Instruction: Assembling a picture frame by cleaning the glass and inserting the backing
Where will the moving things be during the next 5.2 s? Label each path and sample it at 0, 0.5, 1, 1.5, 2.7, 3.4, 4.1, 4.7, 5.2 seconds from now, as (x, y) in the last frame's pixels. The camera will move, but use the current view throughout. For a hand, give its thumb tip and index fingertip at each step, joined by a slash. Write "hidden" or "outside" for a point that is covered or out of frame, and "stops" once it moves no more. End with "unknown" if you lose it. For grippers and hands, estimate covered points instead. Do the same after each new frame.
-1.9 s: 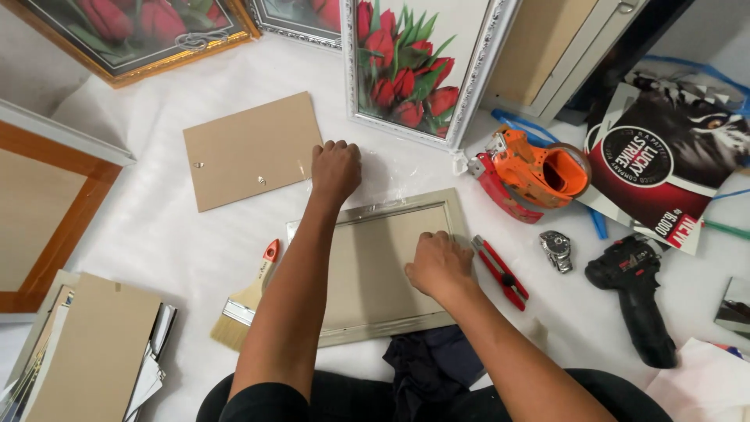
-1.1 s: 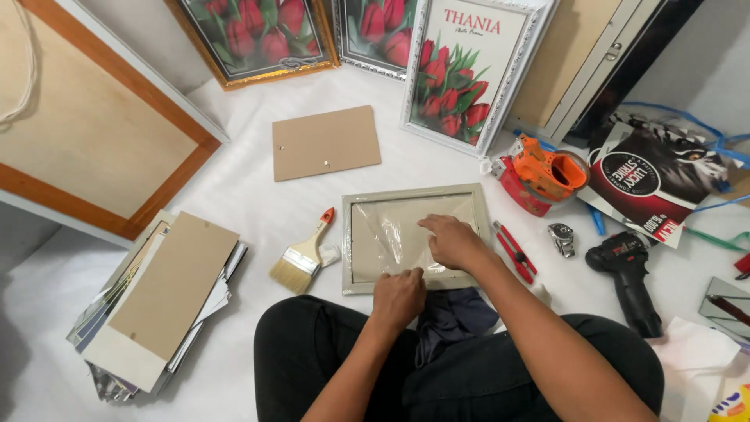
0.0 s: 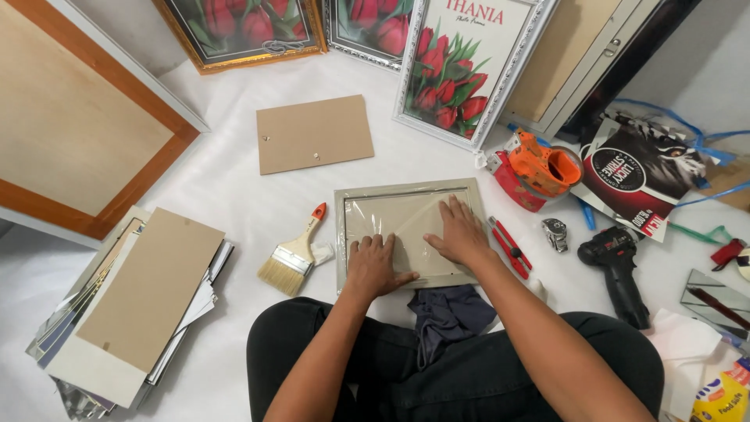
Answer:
brown backing board with metal hangers: (314, 135) (314, 135) (314, 135) (314, 135) (311, 131) (381, 202) (407, 190) (411, 201) (407, 218)
clear plastic sheet: (407, 233) (411, 237) (412, 236) (411, 233) (409, 255) (409, 255) (409, 255) (409, 255) hidden
left hand: (416, 275)/(390, 238) (398, 253)/(379, 214) (392, 268)/(387, 213) (393, 269)/(390, 215) (287, 156)/(260, 163) (302, 233)/(307, 234) (347, 267)/(309, 236) (342, 215)/(339, 222) (343, 224)/(339, 221)
right hand: (429, 236)/(443, 205) (428, 239)/(444, 211) (436, 257)/(442, 223) (430, 257)/(441, 220) (423, 235)/(442, 217) (460, 193)/(461, 192) (490, 193)/(504, 167) (458, 206)/(476, 190) (456, 221)/(477, 204)

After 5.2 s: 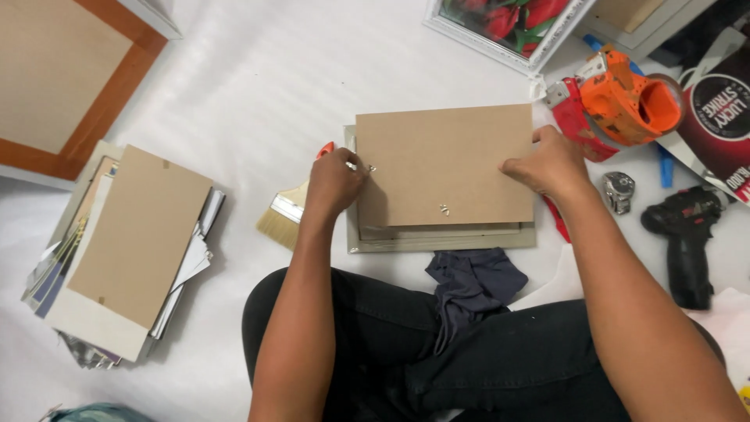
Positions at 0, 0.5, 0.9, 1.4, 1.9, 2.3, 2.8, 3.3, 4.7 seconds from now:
brown backing board with metal hangers: (444, 165) (441, 167) (438, 173) (437, 177) (439, 180) (440, 182) (439, 184) (437, 184) (447, 194)
left hand: (362, 173)/(356, 166) (360, 175)/(351, 163) (354, 181)/(348, 170) (354, 181)/(350, 166) (353, 179)/(357, 174) (359, 179)/(360, 180) (370, 183)/(360, 163) (364, 183)/(350, 159) (450, 220)/(416, 175)
right hand: (506, 168)/(533, 143) (504, 169)/(530, 149) (500, 172)/(525, 150) (495, 178)/(521, 159) (500, 185)/(524, 164) (497, 170)/(522, 127) (491, 168)/(510, 128) (511, 173)/(516, 152) (523, 175)/(527, 169)

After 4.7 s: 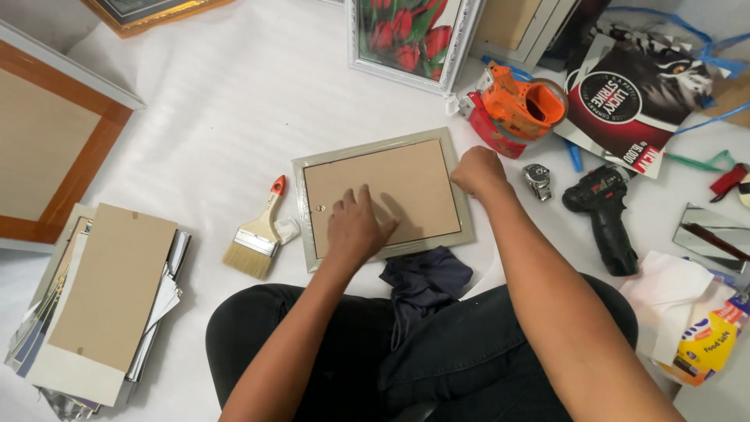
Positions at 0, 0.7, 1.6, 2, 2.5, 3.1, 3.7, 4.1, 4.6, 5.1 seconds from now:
brown backing board with metal hangers: (382, 198) (386, 198) (386, 195) (393, 183) (458, 91) (402, 136) (373, 117) (395, 142) (414, 136) (388, 163)
left hand: (396, 223)/(362, 189) (318, 223)/(309, 216) (316, 223)/(318, 216) (312, 221)/(308, 211) (358, 214)/(319, 185) (386, 244)/(391, 218) (366, 175)/(376, 181) (381, 198)/(383, 188) (404, 239)/(402, 219) (415, 237)/(414, 226)
right hand: (463, 177)/(469, 173) (442, 181)/(453, 183) (444, 181)/(455, 181) (454, 151)/(451, 149) (552, 79)/(543, 72) (471, 108)/(471, 112) (458, 107)/(462, 106) (438, 118)/(446, 104) (430, 107)/(433, 95) (384, 142)/(382, 114)

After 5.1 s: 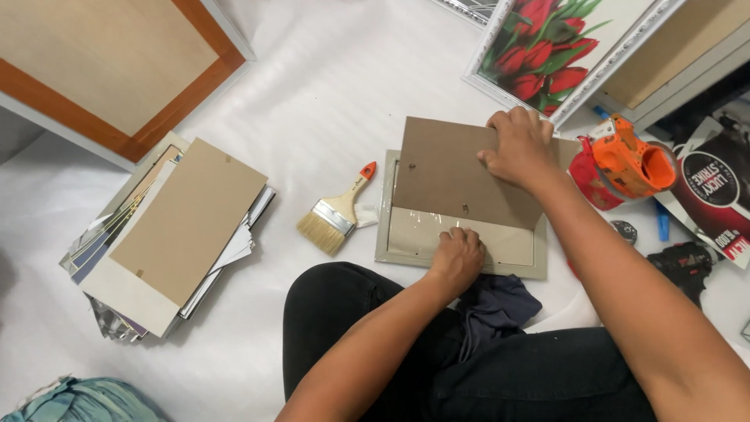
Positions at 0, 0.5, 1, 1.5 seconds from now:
brown backing board with metal hangers: (478, 175) (464, 193) (462, 213) (462, 210)
right hand: (483, 153)/(491, 127) (474, 178)/(477, 144) (466, 196)/(468, 165) (455, 205)/(469, 167)

